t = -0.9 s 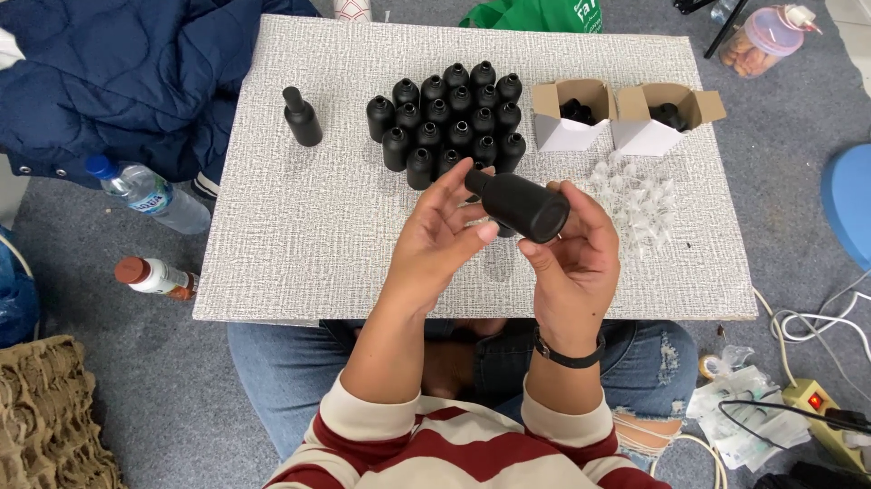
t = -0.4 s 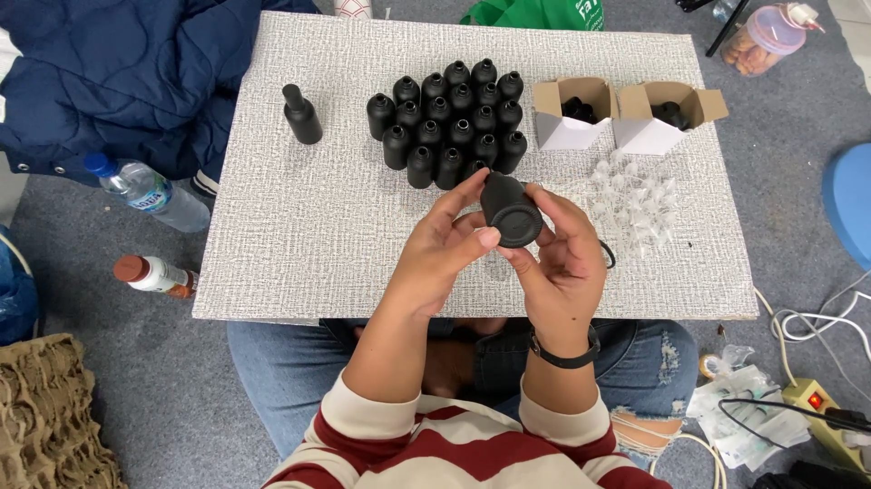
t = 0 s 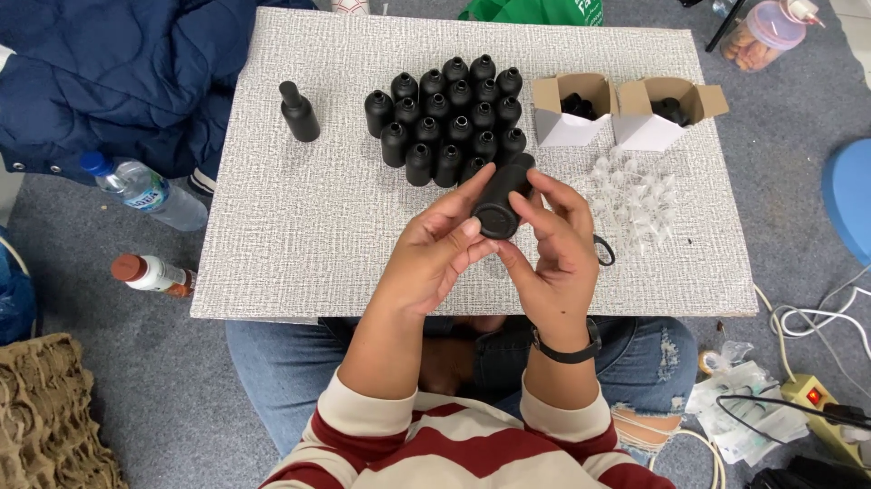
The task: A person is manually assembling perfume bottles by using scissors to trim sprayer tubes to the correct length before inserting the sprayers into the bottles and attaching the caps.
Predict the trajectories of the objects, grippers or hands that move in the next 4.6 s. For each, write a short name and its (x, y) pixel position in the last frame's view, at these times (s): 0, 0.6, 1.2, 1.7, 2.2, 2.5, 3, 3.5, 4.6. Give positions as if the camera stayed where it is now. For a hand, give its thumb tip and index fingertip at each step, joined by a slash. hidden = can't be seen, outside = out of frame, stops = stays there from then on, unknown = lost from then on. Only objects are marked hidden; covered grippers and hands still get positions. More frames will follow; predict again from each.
black capped perfume bottle: (502, 198) (498, 208) (506, 240) (497, 250) (477, 246) (489, 234) (475, 236) (443, 226) (426, 223)
left hand: (477, 224)/(488, 173) (472, 222)/(491, 177) (494, 243)/(511, 225) (472, 235)/(507, 250) (458, 214)/(508, 240) (467, 204)/(489, 218) (493, 245)/(497, 241) (454, 247)/(441, 208) (451, 244)/(418, 206)
right hand: (496, 237)/(519, 198) (536, 220)/(568, 186) (537, 240)/(547, 200) (450, 289)/(534, 203) (485, 274)/(492, 196) (473, 260)/(493, 207) (482, 262)/(478, 212) (454, 244)/(455, 203) (436, 255)/(442, 220)

